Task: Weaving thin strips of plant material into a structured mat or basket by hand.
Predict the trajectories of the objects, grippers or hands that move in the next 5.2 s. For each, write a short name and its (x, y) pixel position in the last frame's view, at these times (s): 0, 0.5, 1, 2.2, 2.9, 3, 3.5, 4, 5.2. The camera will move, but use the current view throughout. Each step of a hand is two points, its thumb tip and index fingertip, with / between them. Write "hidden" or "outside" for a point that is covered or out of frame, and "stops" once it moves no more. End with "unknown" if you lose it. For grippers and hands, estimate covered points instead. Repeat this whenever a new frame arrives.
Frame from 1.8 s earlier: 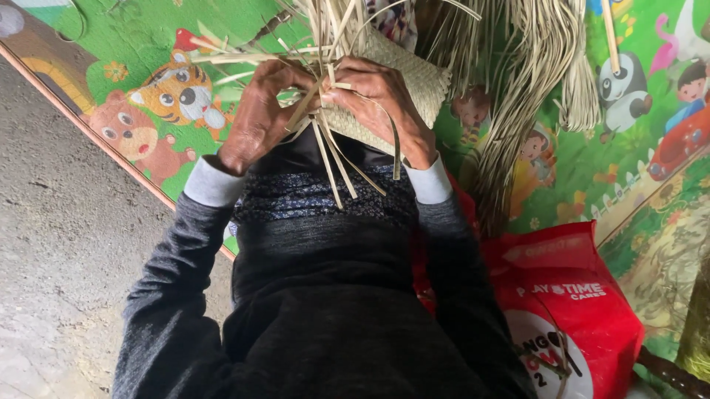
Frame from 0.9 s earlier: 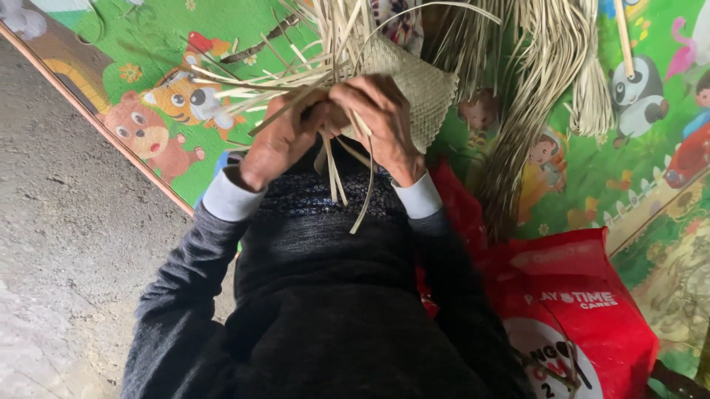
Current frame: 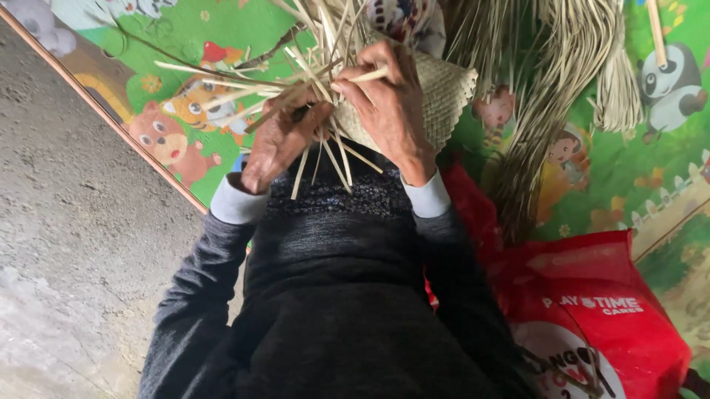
partly woven straw basket: (399, 95) (428, 95) (421, 75) (397, 83) (391, 89) (391, 86) (400, 100) (399, 104) (403, 90)
left hand: (331, 111)/(333, 107) (355, 117)/(353, 119) (350, 100)/(349, 103) (338, 96)/(335, 102) (342, 95)/(340, 92) (341, 92)/(333, 107) (348, 108)/(336, 113) (355, 113)/(352, 104) (359, 90)/(346, 98)
right hand: (332, 79)/(344, 82) (350, 91)/(360, 91) (362, 94)/(368, 93) (348, 77)/(343, 62) (353, 111)/(345, 111) (359, 102)/(348, 98) (378, 43)/(368, 52) (353, 40)/(360, 48) (356, 87)/(350, 74)

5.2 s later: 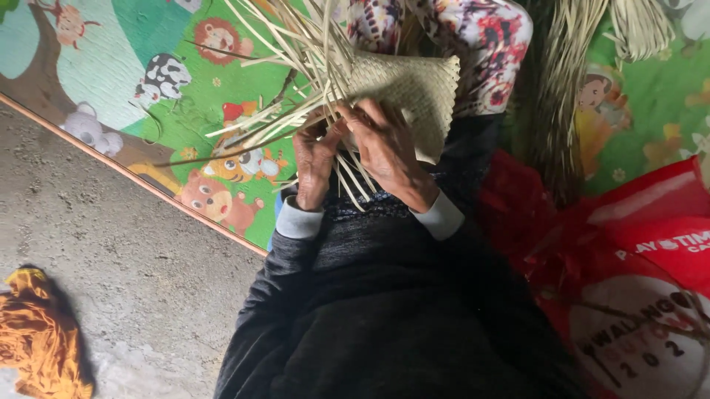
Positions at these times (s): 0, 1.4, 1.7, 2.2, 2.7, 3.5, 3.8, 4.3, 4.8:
partly woven straw basket: (390, 100) (387, 107) (393, 105) (385, 108) (386, 105) (387, 117) (387, 120) (384, 116) (390, 125)
left hand: (353, 115)/(346, 125) (331, 111)/(332, 127) (325, 127)/(318, 126) (322, 140)/(331, 140) (325, 142)/(331, 137) (322, 136)/(329, 136) (329, 139)/(325, 132) (318, 136)/(326, 137) (330, 140)/(330, 138)
right hand: (344, 115)/(334, 107) (359, 124)/(331, 109) (362, 118)/(337, 103) (354, 125)/(333, 107) (331, 123)/(334, 127) (325, 133)/(327, 134) (325, 131)/(325, 131) (329, 144)/(321, 142) (322, 128)/(321, 119)

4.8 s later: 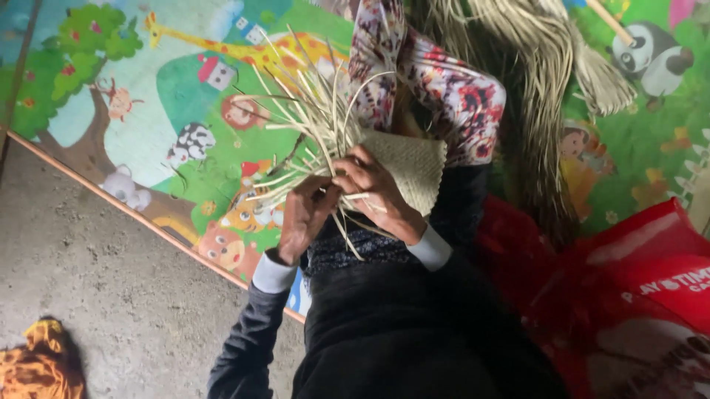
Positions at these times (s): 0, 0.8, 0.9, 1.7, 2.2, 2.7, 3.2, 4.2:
left hand: (337, 188)/(338, 186) (345, 184)/(341, 186) (344, 184)/(343, 187) (348, 187)/(343, 190) (351, 184)/(350, 187) (346, 182)/(347, 179) (343, 165)/(340, 183) (350, 177)/(338, 185)
right hand: (329, 178)/(329, 171) (337, 174)/(337, 177) (338, 174)/(336, 175) (346, 169)/(336, 169) (347, 175)/(350, 171) (349, 169)/(349, 167) (362, 187)/(350, 184) (350, 147)/(349, 144)

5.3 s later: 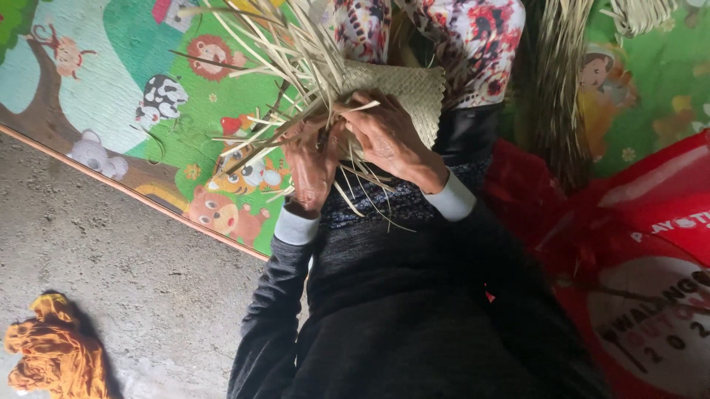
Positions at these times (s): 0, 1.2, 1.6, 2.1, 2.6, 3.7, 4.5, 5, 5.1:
left hand: (336, 124)/(330, 120) (327, 129)/(323, 131) (318, 131)/(320, 130) (314, 128)/(316, 130) (313, 129)/(317, 121) (323, 132)/(324, 127) (333, 128)/(336, 115) (334, 119)/(337, 127) (338, 126)/(338, 126)
right hand: (348, 121)/(330, 109) (359, 107)/(347, 105) (336, 111)/(330, 115) (322, 117)/(324, 113) (317, 116)/(322, 114) (318, 107)/(324, 105) (329, 112)/(332, 89) (349, 126)/(340, 125) (345, 109)/(341, 111)

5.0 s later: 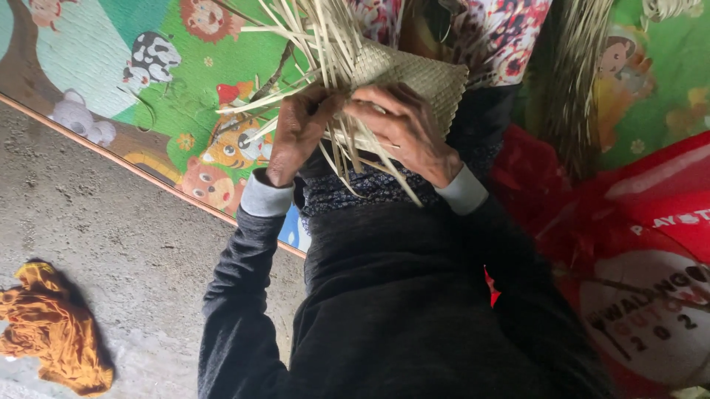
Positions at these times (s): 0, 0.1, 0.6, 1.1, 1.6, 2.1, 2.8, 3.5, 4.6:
left hand: (341, 99)/(343, 108) (345, 106)/(345, 106) (346, 105)/(346, 97) (344, 106)/(346, 91) (349, 109)/(345, 97) (348, 107)/(341, 107) (345, 97)/(348, 95) (349, 99)/(346, 102) (342, 95)/(335, 95)
right hand: (357, 107)/(347, 106) (353, 88)/(349, 90) (347, 75)/(341, 73) (351, 83)/(342, 75) (346, 89)/(348, 83) (365, 101)/(361, 90) (351, 134)/(351, 138) (369, 100)/(357, 94) (342, 102)/(349, 101)

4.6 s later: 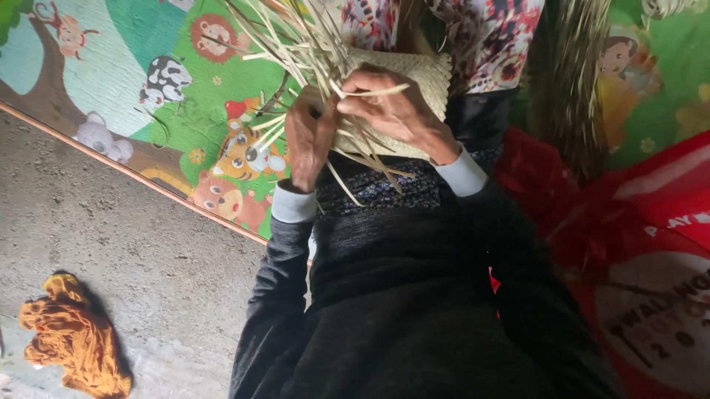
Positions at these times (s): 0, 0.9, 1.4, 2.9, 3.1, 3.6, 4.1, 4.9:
left hand: (340, 100)/(333, 101) (326, 119)/(324, 119) (333, 118)/(335, 120) (336, 119)/(340, 116) (336, 121)/(340, 120) (331, 125)/(342, 115) (333, 125)/(337, 118) (336, 125)/(341, 124)
right hand: (340, 108)/(346, 106) (353, 98)/(343, 91) (356, 100)/(336, 88) (349, 114)/(342, 80) (349, 116)/(345, 94) (334, 109)/(333, 98) (337, 113)/(333, 105) (337, 109)/(337, 102)

